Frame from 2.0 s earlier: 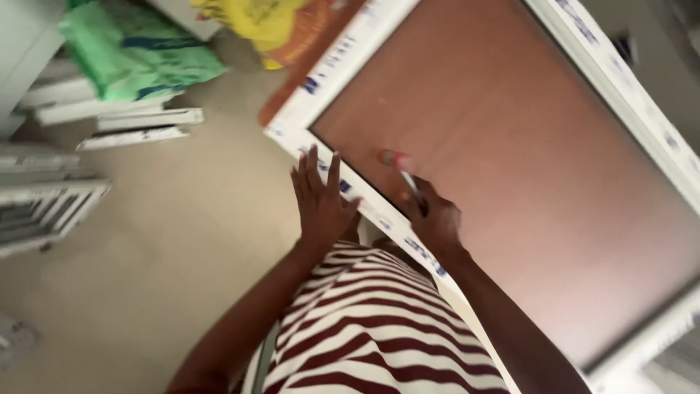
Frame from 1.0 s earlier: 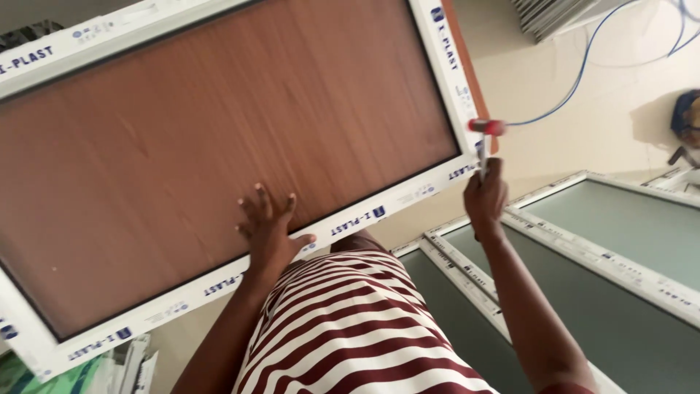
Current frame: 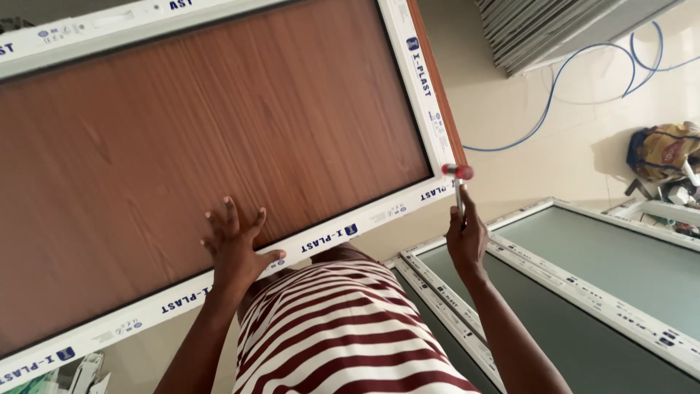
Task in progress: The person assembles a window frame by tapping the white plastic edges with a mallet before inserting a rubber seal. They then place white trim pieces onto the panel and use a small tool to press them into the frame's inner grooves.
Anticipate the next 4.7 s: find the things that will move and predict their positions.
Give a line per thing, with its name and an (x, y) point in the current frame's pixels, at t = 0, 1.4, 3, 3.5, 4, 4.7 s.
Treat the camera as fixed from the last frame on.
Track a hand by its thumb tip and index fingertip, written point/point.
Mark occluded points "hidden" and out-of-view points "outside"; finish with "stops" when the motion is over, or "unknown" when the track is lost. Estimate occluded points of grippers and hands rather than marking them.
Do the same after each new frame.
red-tipped mallet with black grip: (459, 206) (229, 96) hidden (339, 165) (257, 338) (268, 316)
white window frame with frosted glass: (197, 160) (197, 160) outside outside (184, 184) (183, 187)
left hand: (287, 258)/(264, 211) (221, 300)/(214, 305) outside unknown
right hand: (455, 207)/(464, 186) (213, 94)/(214, 87) unknown

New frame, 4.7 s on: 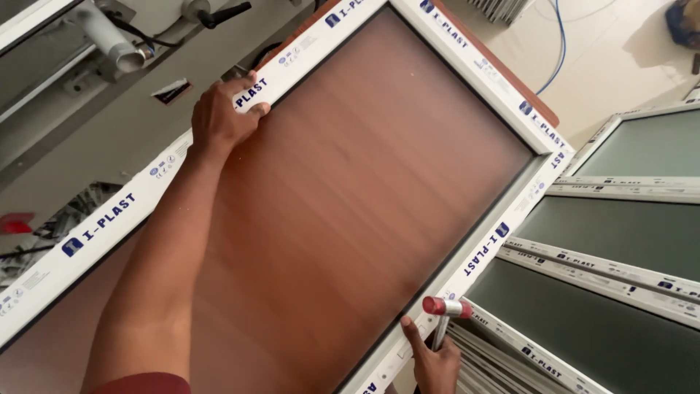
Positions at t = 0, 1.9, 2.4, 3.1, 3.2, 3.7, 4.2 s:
red-tipped mallet with black grip: (439, 341) (334, 174) (336, 164) stops
white window frame with frosted glass: (306, 252) (294, 210) stops
long white plastic trim strip: hidden outside outside (358, 343) (360, 340) (359, 341) (360, 326)
left hand: (267, 108)/(252, 78) outside outside outside outside outside outside
right hand: (407, 320)/(414, 335) (326, 169)/(316, 167) (271, 377)/(228, 347) (391, 329)/(363, 314) (388, 328)/(362, 315) (383, 315)/(359, 309) (436, 255)/(426, 231)

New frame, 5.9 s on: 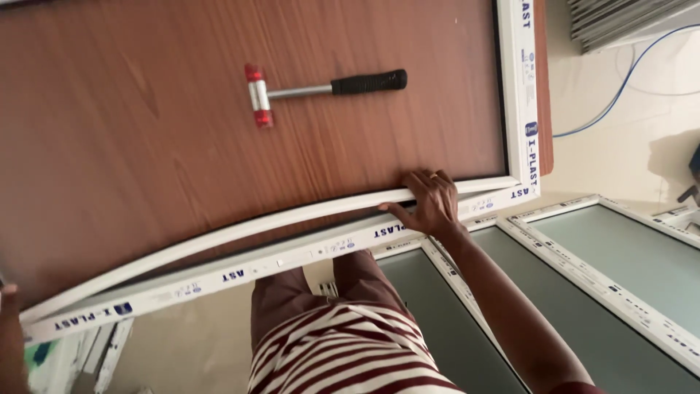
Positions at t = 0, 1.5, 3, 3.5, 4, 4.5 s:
red-tipped mallet with black grip: (324, 89) (324, 89) (403, 120) (584, 181) (587, 169) (555, 187)
long white plastic trim strip: (268, 222) (260, 224) (254, 237) stops
left hand: (56, 285)/(20, 261) (348, 226)/(337, 187) (320, 248)/(334, 209) (321, 254)/(330, 215) (320, 252)/(328, 215) (324, 263)/(318, 219)
right hand: (380, 204)/(406, 182) (468, 205)/(486, 162) (407, 127)/(410, 117) (579, 190)/(566, 169) (582, 190)/(577, 169) (552, 199)/(542, 177)

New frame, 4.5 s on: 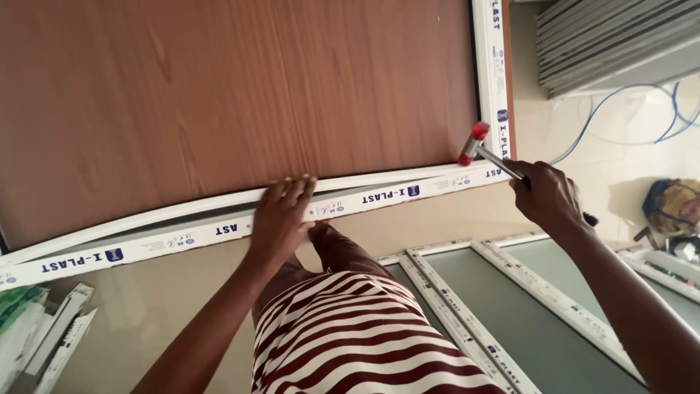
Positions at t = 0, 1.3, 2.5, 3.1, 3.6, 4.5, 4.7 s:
red-tipped mallet with black grip: (518, 177) (509, 206) (492, 181) (426, 197) (473, 173) (332, 209) (305, 184)
long white plastic trim strip: (246, 197) (256, 207) (246, 207) stops
left hand: (313, 226)/(313, 178) (262, 231)/(261, 196) (252, 232)/(256, 201) (250, 229)/(255, 201) (253, 232)/(259, 204) (255, 233)/(251, 203) (188, 247)/(176, 219)
right hand: (515, 182)/(507, 163) (502, 216)/(517, 193) (483, 186)/(474, 163) (436, 193)/(428, 170) (470, 185)/(463, 158) (341, 212)/(323, 190) (321, 202)/(308, 177)

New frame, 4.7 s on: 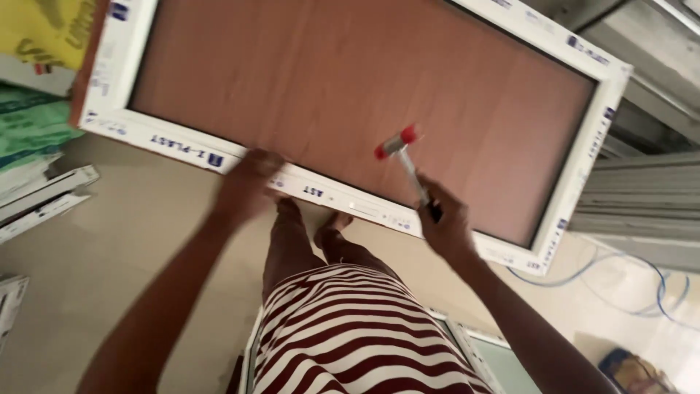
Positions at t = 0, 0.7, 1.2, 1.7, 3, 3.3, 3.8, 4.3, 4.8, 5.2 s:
red-tipped mallet with black grip: (420, 188) (354, 171) (369, 208) (330, 156) (189, 129) (230, 148) (268, 144) (237, 154) (118, 124) (131, 114)
left hand: (274, 188)/(283, 159) (248, 185)/(253, 154) (247, 189)/(251, 157) (245, 189)/(243, 158) (180, 163)/(100, 136) (182, 163)/(103, 137) (182, 162)/(96, 137) (178, 158)/(78, 119) (171, 166)/(109, 127) (170, 167)/(111, 127)
right hand: (416, 209)/(415, 184) (355, 194)/(348, 169) (371, 223)/(365, 194) (328, 183)/(322, 148) (187, 138)/(173, 109) (232, 154)/(217, 128) (271, 162)/(256, 129) (237, 169)/(226, 135) (126, 133)/(90, 104) (154, 127)/(114, 105)

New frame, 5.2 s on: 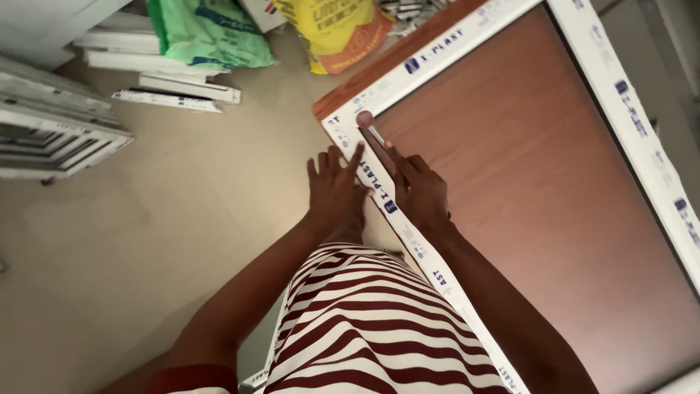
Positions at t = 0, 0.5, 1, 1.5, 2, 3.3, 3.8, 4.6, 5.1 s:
red-tipped mallet with black grip: (392, 155) (527, 300) outside outside outside (455, 95) (437, 122) (479, 190) (598, 274)
left hand: (371, 196)/(361, 146) (434, 221)/(439, 170) (479, 282)/(504, 219) (480, 286)/(508, 221) (480, 256)/(502, 218) (411, 84)/(400, 64) (407, 75)/(400, 64) (408, 101)/(401, 60) (461, 200)/(492, 148)
right hand: (397, 172)/(388, 144) (514, 306)/(534, 294) outside outside outside (446, 89)/(470, 84) (429, 112)/(456, 102) (468, 189)/(495, 183) (587, 273)/(610, 272)

